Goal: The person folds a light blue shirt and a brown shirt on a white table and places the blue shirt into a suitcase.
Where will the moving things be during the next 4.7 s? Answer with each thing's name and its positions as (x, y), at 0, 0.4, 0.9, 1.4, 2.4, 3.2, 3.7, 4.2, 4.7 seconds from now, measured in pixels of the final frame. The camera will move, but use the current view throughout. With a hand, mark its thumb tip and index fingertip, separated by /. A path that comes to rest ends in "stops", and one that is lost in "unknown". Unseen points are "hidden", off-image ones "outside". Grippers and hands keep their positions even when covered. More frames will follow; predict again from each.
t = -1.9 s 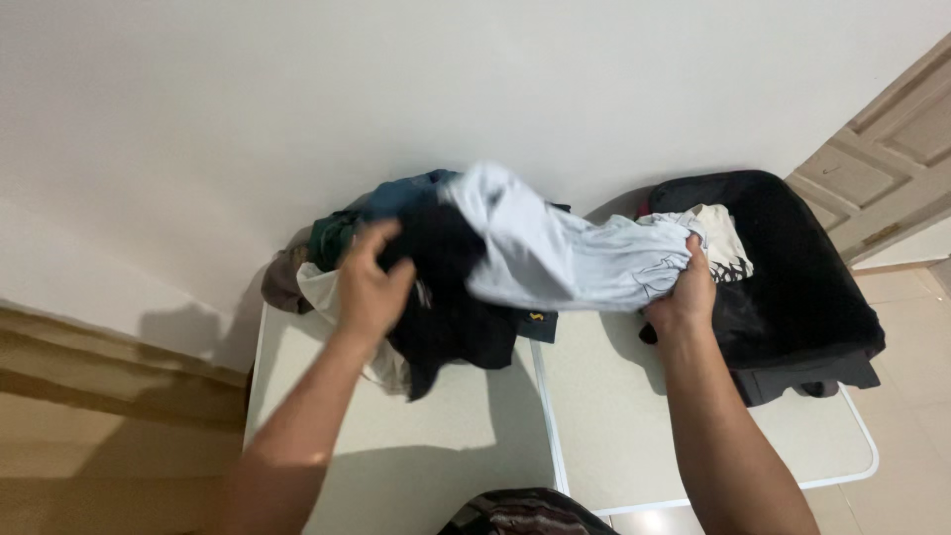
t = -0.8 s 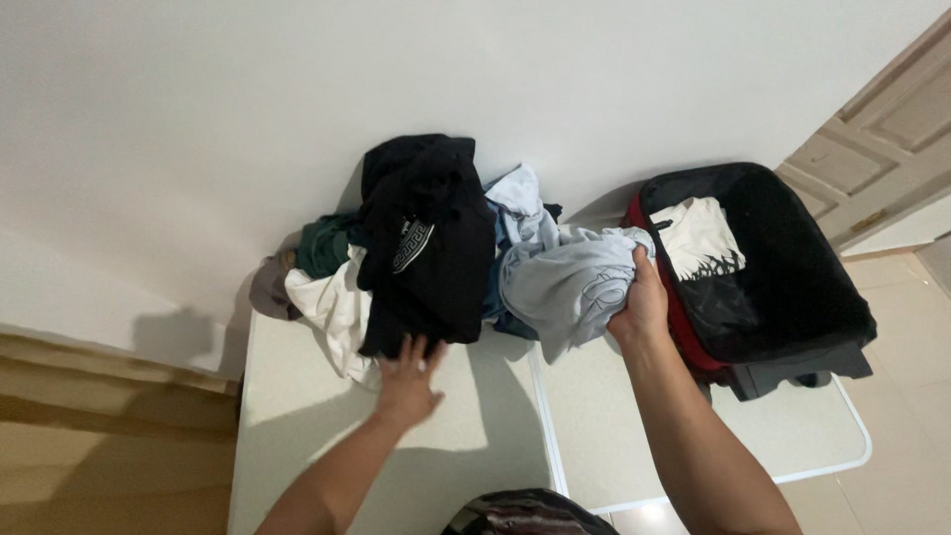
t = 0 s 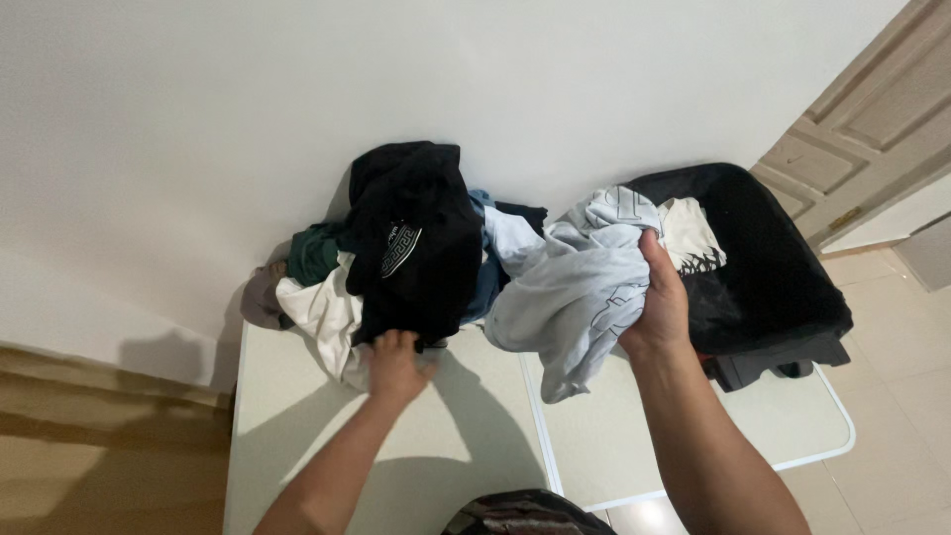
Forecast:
light blue shirt: (572, 290) (571, 287) (497, 295) (476, 349) (510, 342) (469, 393) (485, 402) (487, 411) (490, 410)
left hand: (434, 368)/(412, 335) (493, 311)/(498, 299) (347, 260)/(364, 246) (325, 277)/(353, 269) (390, 393)/(382, 365) (285, 387)/(290, 364) (354, 386)/(352, 370) (376, 519)/(397, 482) (358, 518)/(361, 487)
right hand: (653, 233)/(609, 220) (651, 225)/(616, 211) (689, 230)/(682, 228) (642, 261)/(636, 257) (688, 245)/(697, 233) (697, 296)/(683, 296) (591, 343)/(611, 320) (631, 443)/(634, 423) (651, 418)/(647, 404)

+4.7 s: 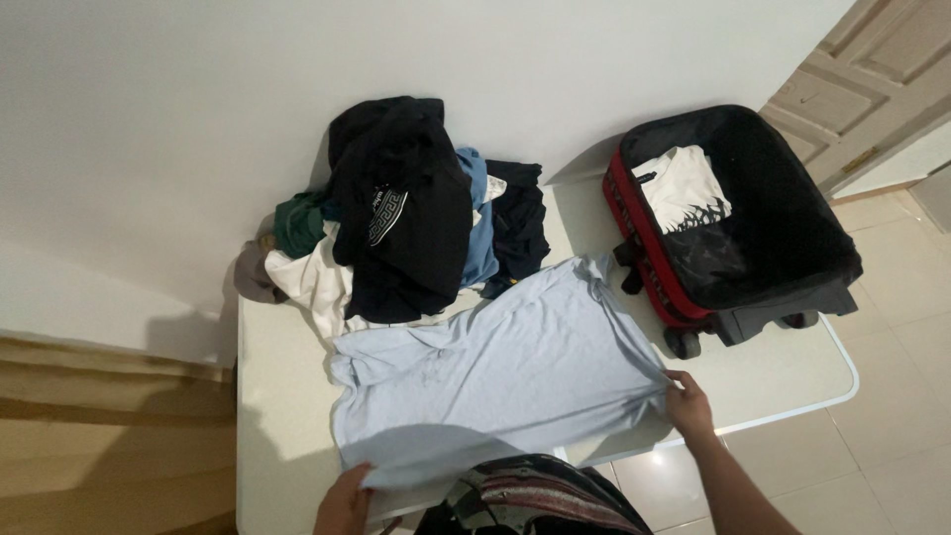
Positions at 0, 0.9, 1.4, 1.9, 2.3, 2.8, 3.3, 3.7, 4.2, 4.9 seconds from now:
light blue shirt: (501, 379) (502, 367) (502, 371) (491, 362) (482, 367) (478, 366) (468, 352) (482, 340) (459, 341) (460, 293)
left hand: (375, 483)/(377, 455) (341, 422)/(332, 423) (346, 425)/(351, 431) (287, 378)/(299, 403) (279, 385)/(295, 405) (299, 407)/(309, 406) (279, 361)/(294, 368) (287, 358)/(296, 355) (275, 345)/(276, 354) (171, 289)/(195, 289)
right hand: (665, 384)/(661, 371) (660, 376)/(647, 375) (661, 376)/(651, 372) (677, 368)/(680, 370) (676, 354)/(661, 346) (671, 370)/(660, 358) (659, 291)/(649, 305) (687, 266)/(661, 277) (638, 278)/(630, 279) (719, 186)/(704, 184)

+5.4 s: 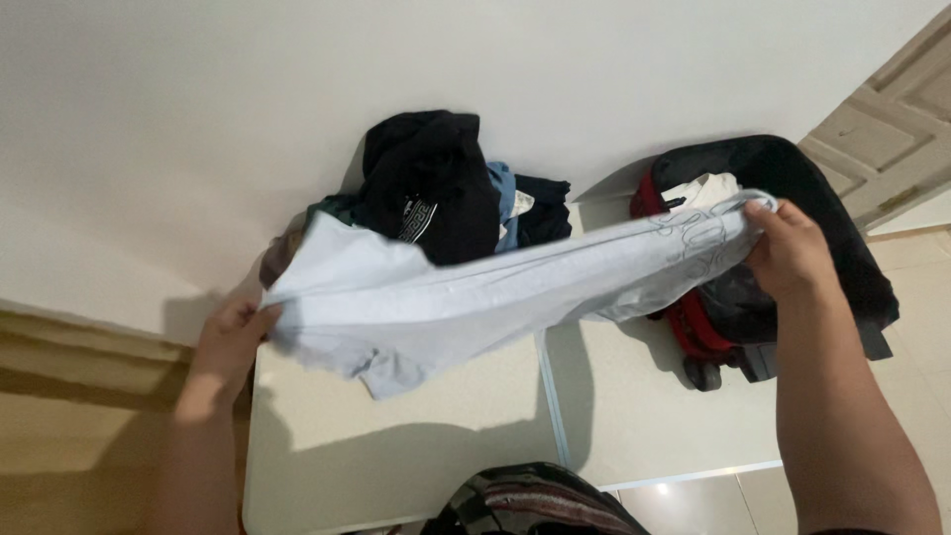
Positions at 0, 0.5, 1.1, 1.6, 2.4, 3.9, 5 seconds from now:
light blue shirt: (498, 297) (498, 309) (468, 257) (491, 332) (503, 392) (500, 407) (508, 408)
left hand: (270, 300)/(268, 307) (246, 287)/(248, 305) (150, 194)/(158, 200) (278, 381)/(282, 387) (347, 449)/(338, 458) (332, 479)/(325, 477) (405, 368)/(400, 357)
right hand: (755, 200)/(750, 203) (749, 214)/(744, 216) (781, 172)/(768, 175) (689, 306)/(688, 307) (660, 396)/(666, 387) (669, 397)/(682, 397) (670, 414)/(689, 416)

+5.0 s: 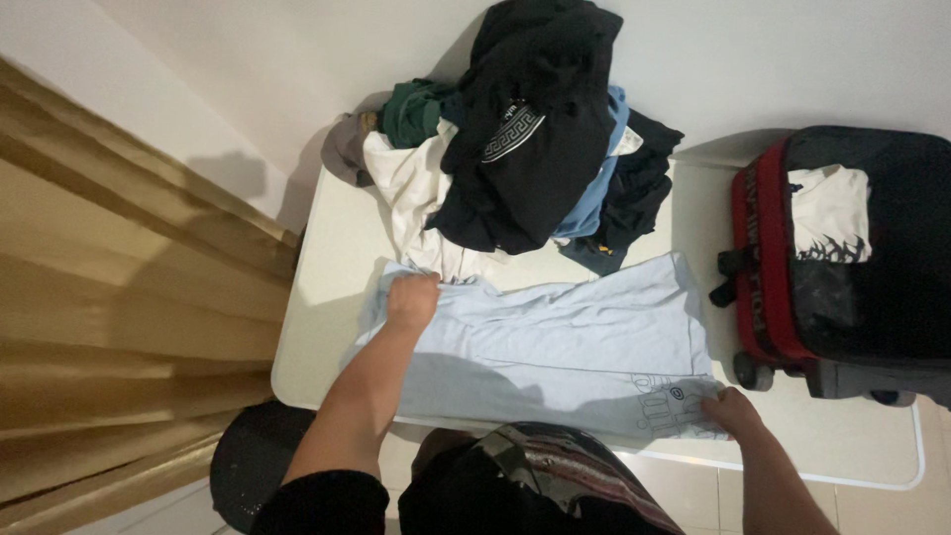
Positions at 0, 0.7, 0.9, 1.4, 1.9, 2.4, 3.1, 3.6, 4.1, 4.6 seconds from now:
light blue shirt: (532, 354) (530, 344) (529, 346) (523, 339) (531, 333) (530, 328) (515, 320) (518, 326) stops
crumpled white garment: (409, 184) (409, 184) (409, 184) (409, 184) (399, 160) stops
left hand: (439, 290)/(436, 278) (412, 365)/(407, 342) (413, 380)/(403, 349) (423, 244)/(401, 228) (424, 180)/(419, 176) (405, 202)/(405, 187) (374, 350)/(356, 333) (346, 347)/(338, 345) (340, 354)/(334, 360) (349, 355)/(345, 366)
right hand: (694, 399)/(710, 406) (700, 390)/(723, 390) (696, 388)/(724, 377) (619, 312)/(629, 299) (612, 368)/(616, 358) (617, 368)/(620, 348) (665, 376)/(679, 349) (691, 377)/(705, 379) (693, 375)/(703, 381) (687, 379)/(695, 394)

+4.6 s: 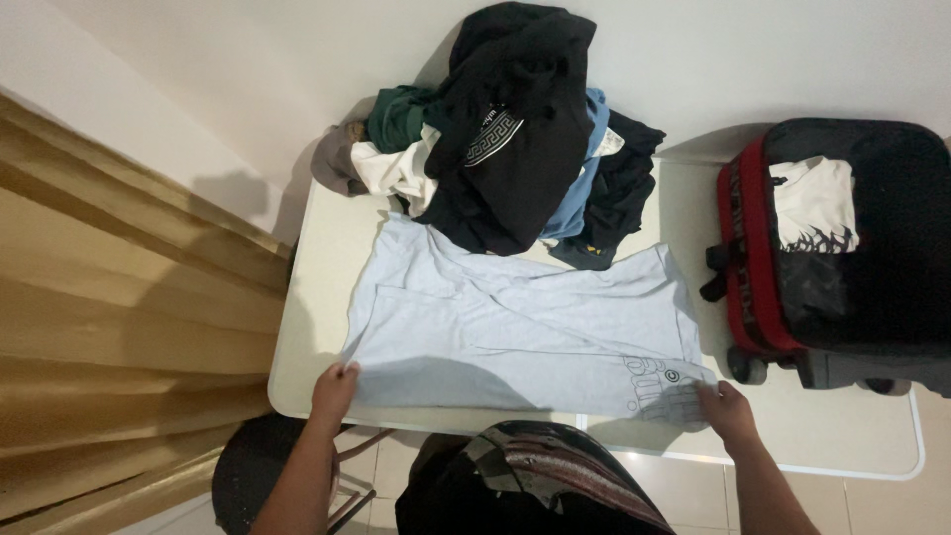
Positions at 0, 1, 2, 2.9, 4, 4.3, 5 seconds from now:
left hand: (358, 361)/(354, 372) (348, 379)/(342, 383) (411, 297)/(413, 278) (389, 236)/(381, 220) (369, 299)/(367, 285) (363, 348)/(375, 333) (432, 322)/(417, 301)
right hand: (693, 375)/(702, 390) (701, 376)/(713, 389) (664, 292)/(665, 261) (692, 272)/(703, 258) (696, 319)/(699, 305) (703, 335)/(697, 322) (695, 340)/(697, 334)

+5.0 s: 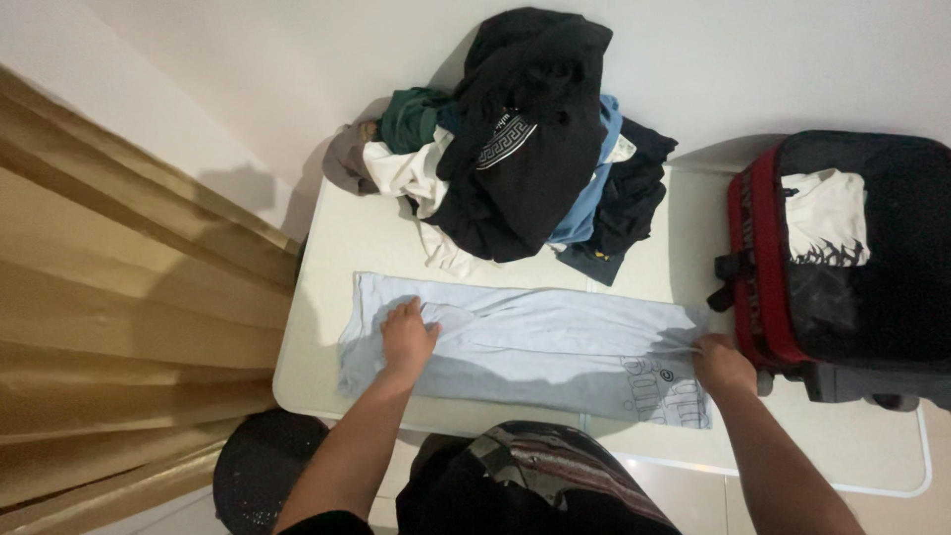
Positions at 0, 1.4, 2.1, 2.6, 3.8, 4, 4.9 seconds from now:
light blue shirt: (528, 346) (523, 351) (523, 351) (520, 355) (524, 352) (517, 349) (502, 345)
left hand: (436, 325)/(421, 304) (438, 366)/(413, 316) (415, 388)/(410, 386) (440, 372)/(408, 319) (474, 396)/(459, 345) (480, 394)/(469, 346) (569, 318)/(552, 306)
right hand: (697, 352)/(699, 346) (665, 382)/(682, 352) (677, 380)/(690, 364) (675, 381)/(709, 373) (695, 365)/(677, 369) (693, 350)/(679, 363) (643, 333)/(627, 318)

